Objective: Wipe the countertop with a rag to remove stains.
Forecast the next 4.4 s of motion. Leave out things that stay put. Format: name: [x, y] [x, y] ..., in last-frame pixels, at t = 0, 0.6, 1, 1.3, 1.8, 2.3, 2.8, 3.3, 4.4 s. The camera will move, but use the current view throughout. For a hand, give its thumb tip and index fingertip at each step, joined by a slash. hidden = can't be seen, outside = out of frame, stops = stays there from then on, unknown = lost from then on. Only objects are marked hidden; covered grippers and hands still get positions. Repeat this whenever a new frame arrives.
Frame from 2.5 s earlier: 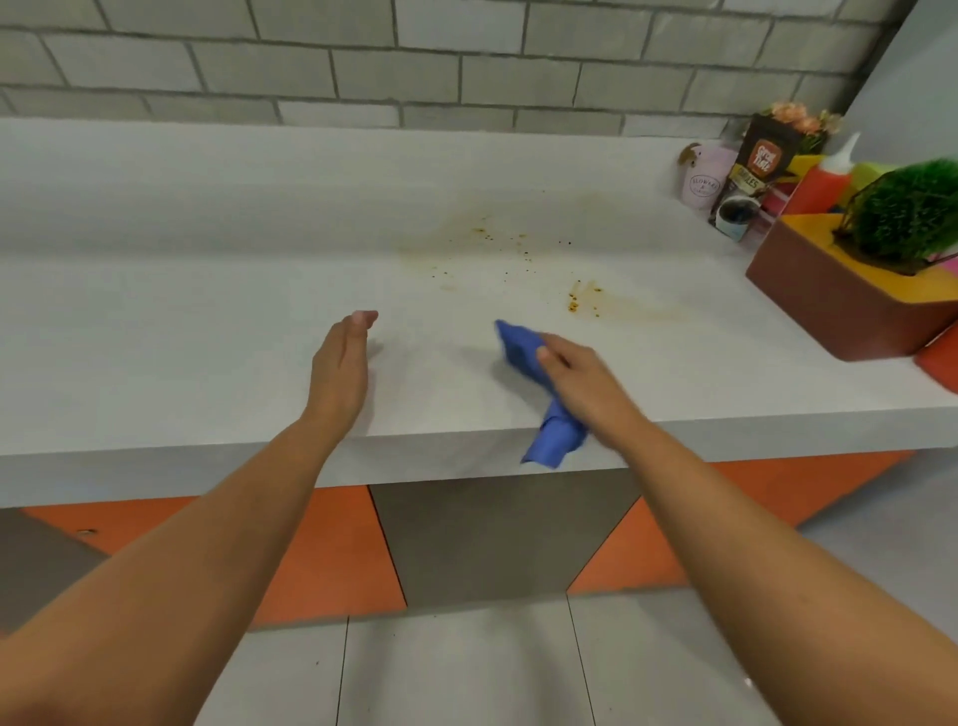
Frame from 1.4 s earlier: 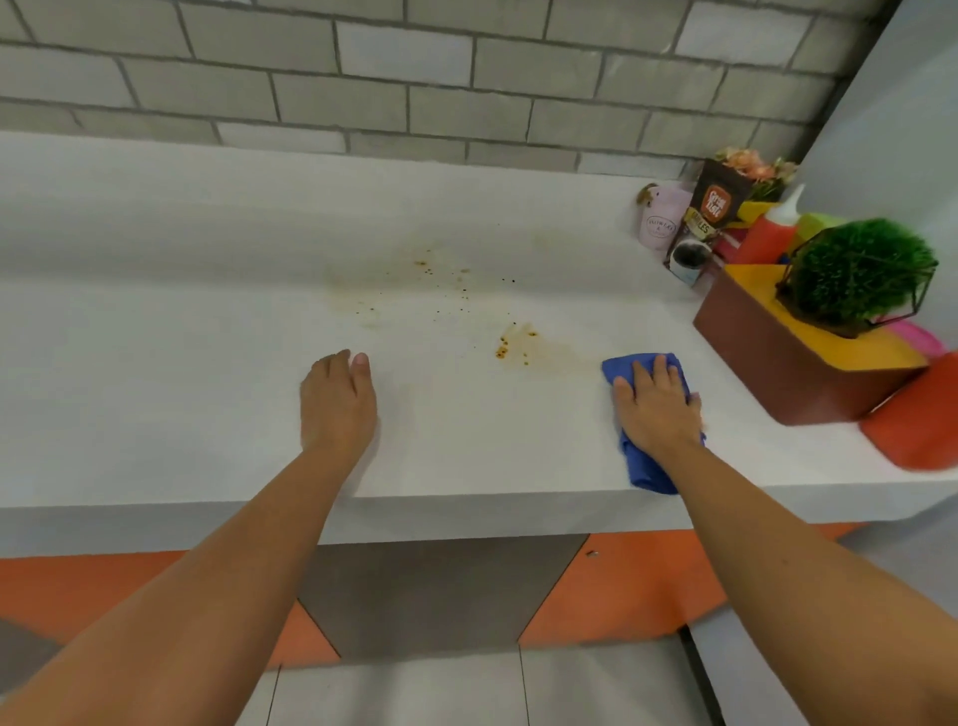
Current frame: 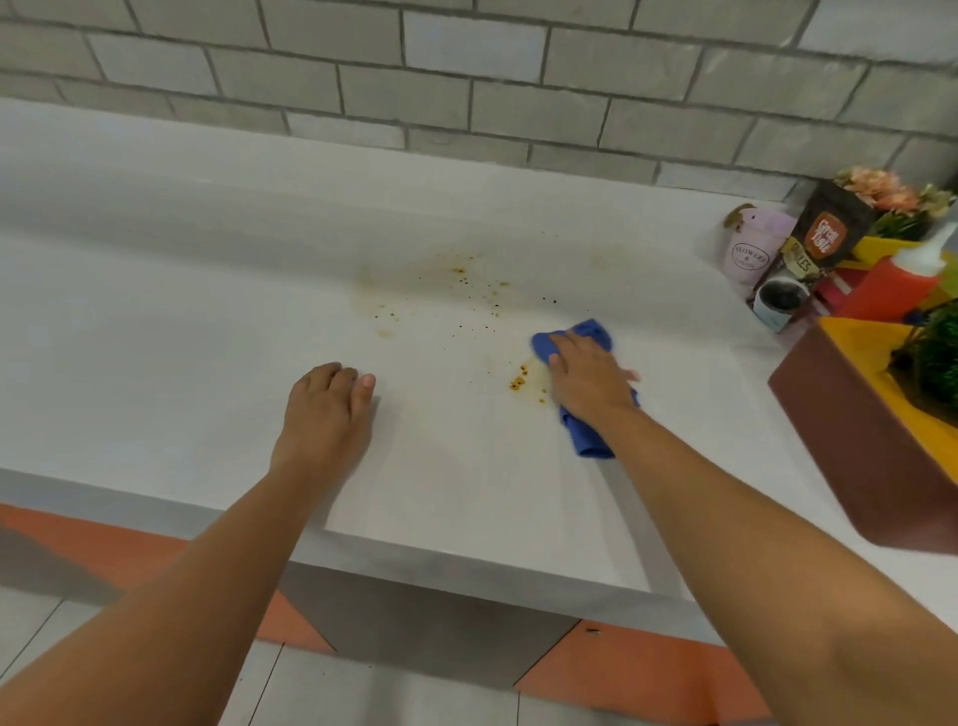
blue rag: [578, 386] [545, 391] [548, 373] [509, 431] [489, 393] [462, 386] [461, 392] [471, 406] [548, 431]
left hand: [360, 377]/[355, 378] [359, 376]/[356, 379] [359, 376]/[358, 379] [356, 374]/[355, 372] [343, 359]/[341, 351] [315, 351]/[322, 338] [313, 351]/[323, 340] [310, 349]/[322, 339] [205, 344]/[239, 333]
right hand: [558, 352]/[559, 334] [523, 357]/[517, 341] [527, 341]/[522, 330] [486, 391]/[471, 367] [465, 335]/[447, 327] [442, 342]/[430, 326] [441, 349]/[428, 332] [453, 361]/[439, 342] [528, 365]/[523, 363]

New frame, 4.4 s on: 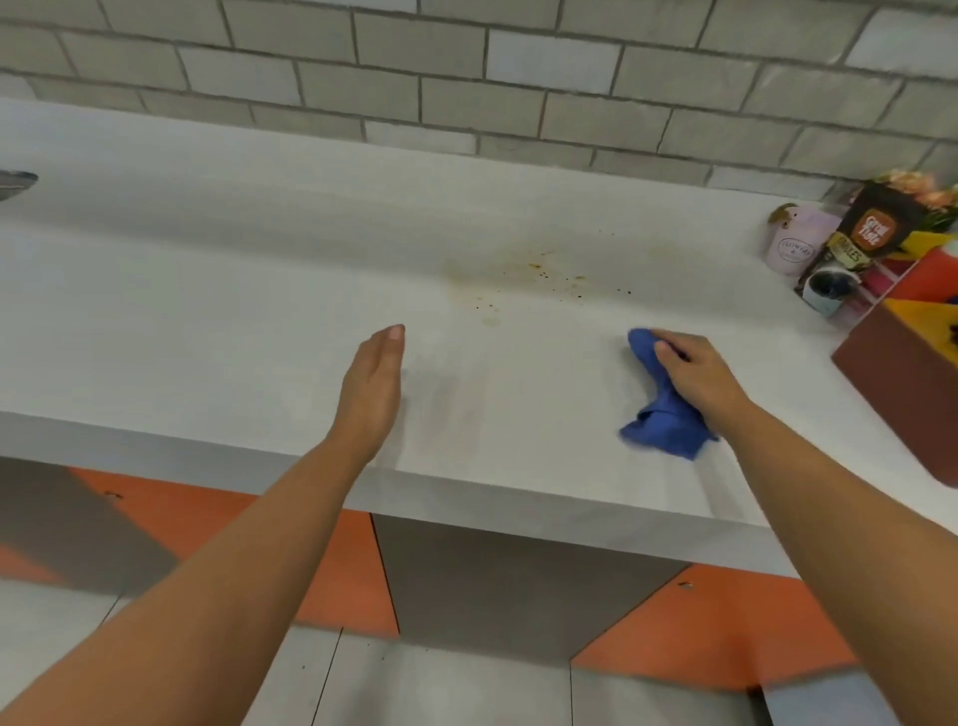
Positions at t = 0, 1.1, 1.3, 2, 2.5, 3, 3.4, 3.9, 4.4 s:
blue rag: [663, 401] [656, 386] [725, 382] [738, 345] [757, 366] [708, 336] [690, 297] [712, 289] [709, 276]
left hand: [390, 327]/[397, 320] [502, 306]/[486, 299] [513, 302]/[487, 296] [527, 305]/[499, 305] [602, 321]/[590, 309] [635, 329]/[610, 330] [628, 329]/[610, 326] [612, 296]/[595, 299] [571, 243]/[560, 253]
right hand: [645, 344]/[634, 343] [639, 358]/[627, 336] [715, 349]/[710, 328] [734, 316]/[739, 300] [755, 328]/[758, 311] [704, 309]/[693, 291] [687, 274]/[682, 261] [715, 261]/[718, 256] [709, 247]/[708, 244]

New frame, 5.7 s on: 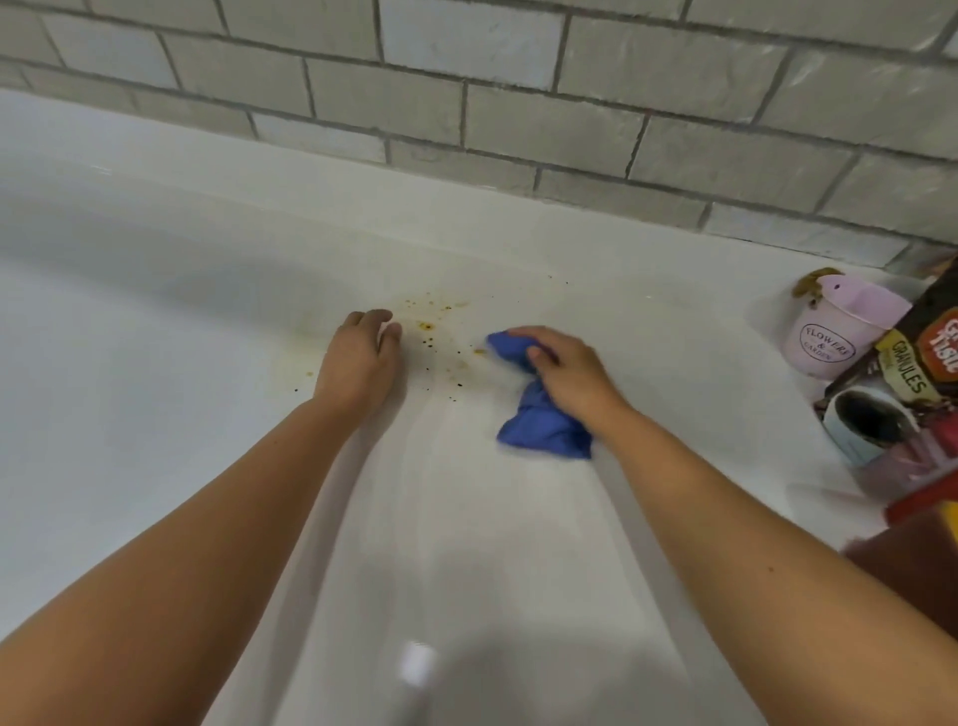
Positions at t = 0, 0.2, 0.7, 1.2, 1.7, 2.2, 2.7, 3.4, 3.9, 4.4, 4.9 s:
blue rag: [539, 398] [586, 382] [538, 414] [509, 426] [469, 438] [502, 458] [334, 616] outside outside [571, 497] [601, 403]
left hand: [390, 323]/[386, 313] [342, 333]/[342, 321] [248, 378]/[258, 360] [223, 421]/[247, 410] [222, 420]/[244, 431] [179, 419]/[214, 398] outside/[59, 401] outside/[8, 471] outside/[18, 474] [186, 454]/[227, 430] [292, 340]/[314, 351]
right hand: [540, 348]/[513, 332] [585, 348]/[574, 327] [537, 362]/[519, 347] [496, 394]/[499, 365] [447, 407]/[452, 384] [481, 435]/[487, 390] [313, 545]/[295, 496] [189, 667]/[195, 595] outside [560, 445]/[571, 423] [596, 363]/[600, 342]

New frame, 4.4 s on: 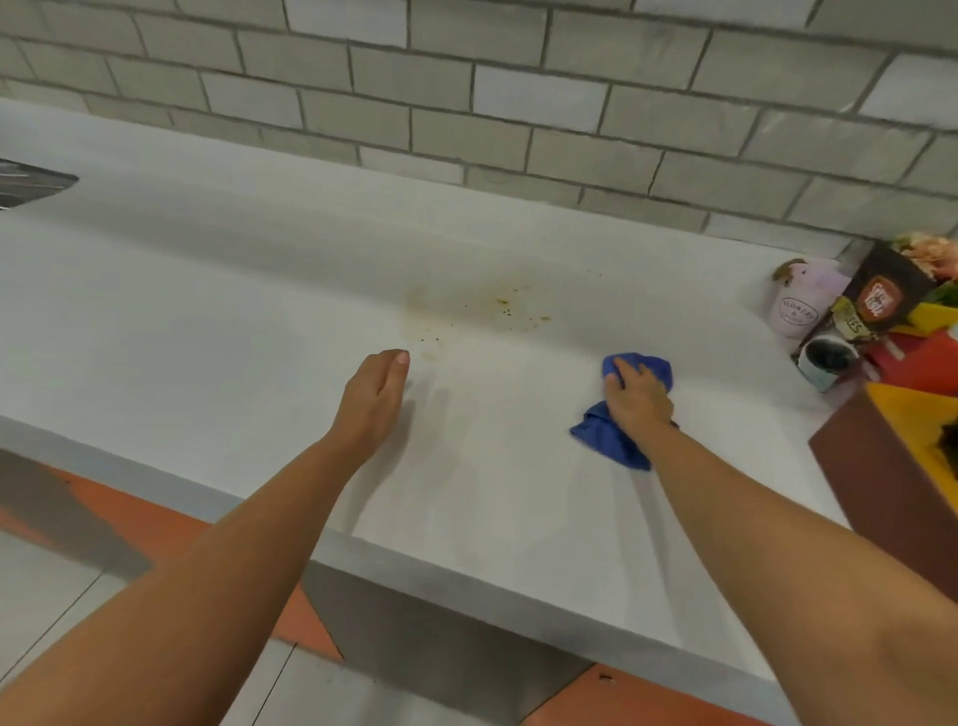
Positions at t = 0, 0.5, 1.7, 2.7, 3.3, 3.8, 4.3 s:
blue rag: [623, 412] [636, 355] [617, 295] [533, 334] [529, 310] [571, 308] [531, 340]
left hand: [400, 354]/[408, 349] [436, 297]/[447, 306] [410, 285]/[410, 301] [408, 282]/[409, 294] [408, 282]/[406, 290] [407, 281]/[407, 292] [396, 277]/[398, 286]
right hand: [616, 372]/[620, 363] [633, 324]/[633, 312] [623, 271]/[618, 266] [524, 309]/[506, 295] [524, 288]/[513, 273] [574, 288]/[564, 275] [527, 318]/[515, 300]

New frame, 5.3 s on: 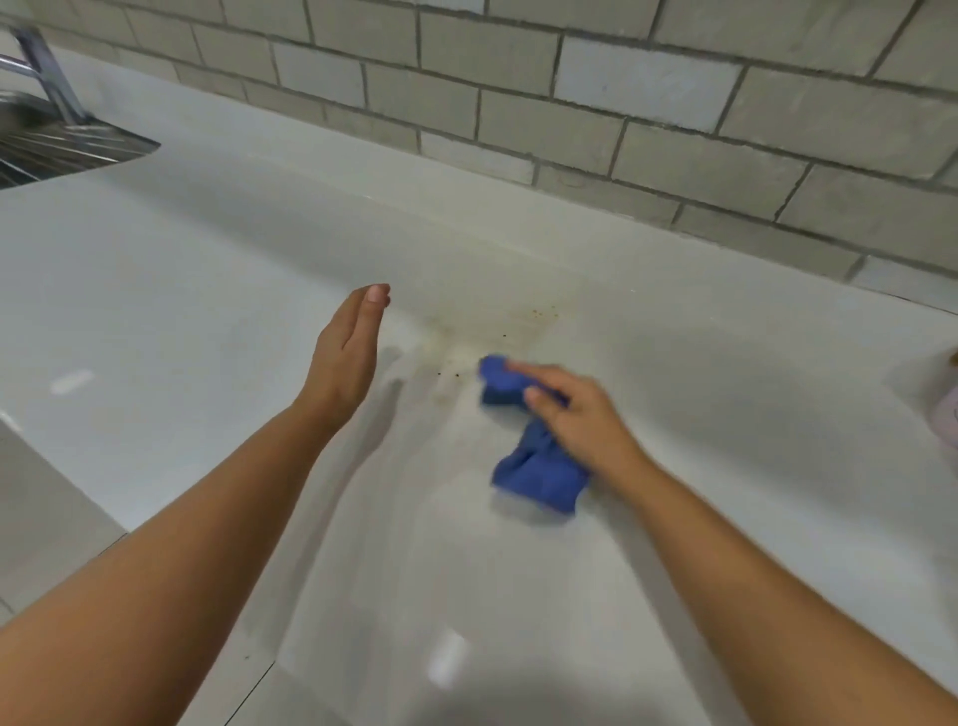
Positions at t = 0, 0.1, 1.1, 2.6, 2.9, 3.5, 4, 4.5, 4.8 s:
blue rag: [536, 439] [600, 416] [489, 584] [623, 426] [618, 429] [675, 371] [628, 316] [567, 344] [560, 332]
left hand: [369, 287]/[388, 284] [356, 308]/[375, 303] [112, 465]/[182, 436] [387, 345]/[398, 343] [392, 297]/[400, 305] [399, 306]/[402, 313] stops
right hand: [529, 395]/[510, 367] [590, 377]/[576, 348] [431, 553]/[471, 498] [613, 396]/[611, 376] [601, 401]/[592, 376] [666, 352]/[668, 353] [620, 294]/[620, 291] [553, 321]/[541, 312] [538, 307]/[534, 290]

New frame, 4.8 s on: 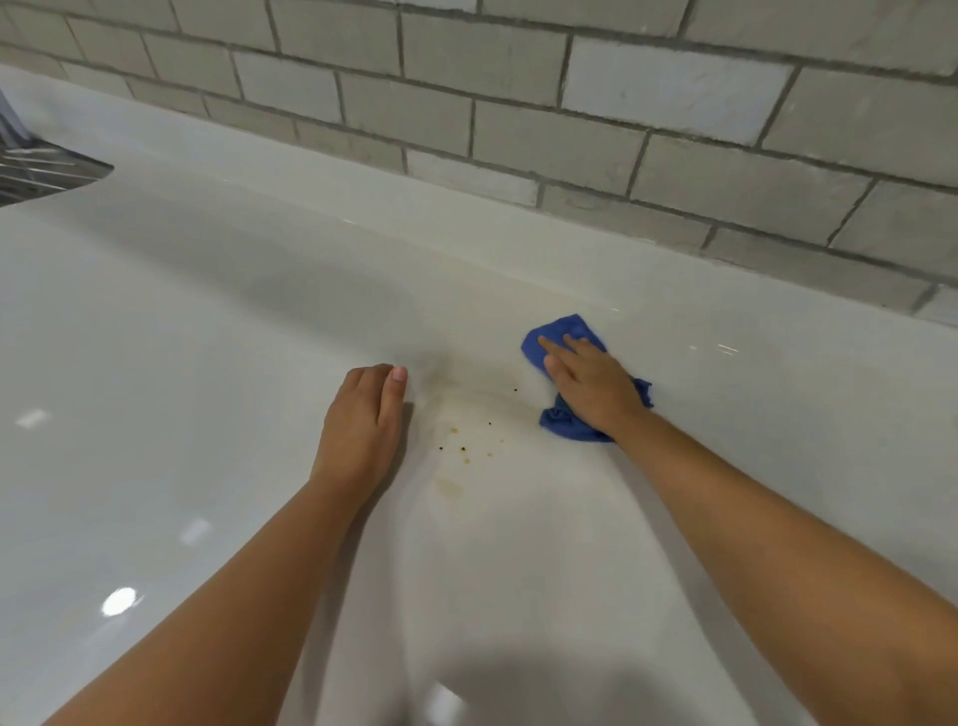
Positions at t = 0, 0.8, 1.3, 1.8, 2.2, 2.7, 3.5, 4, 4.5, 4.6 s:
blue rag: [578, 380] [554, 419] [557, 395] [556, 396] [507, 472] [473, 556] [499, 458] [606, 481] outside outside
left hand: [391, 369]/[400, 375] [390, 369]/[399, 376] [387, 368]/[397, 372] [382, 366]/[397, 374] [379, 361]/[396, 377] [353, 351]/[381, 356] [320, 423]/[356, 413] [325, 422]/[364, 423] [248, 424]/[311, 403] [195, 413]/[273, 389]
right hand: [552, 353]/[544, 331] [528, 401]/[520, 398] [536, 367]/[534, 366] [527, 386]/[531, 373] [487, 446]/[463, 426] [449, 484]/[419, 474] [488, 424]/[481, 431] [577, 420]/[559, 414] outside/[248, 695] outside

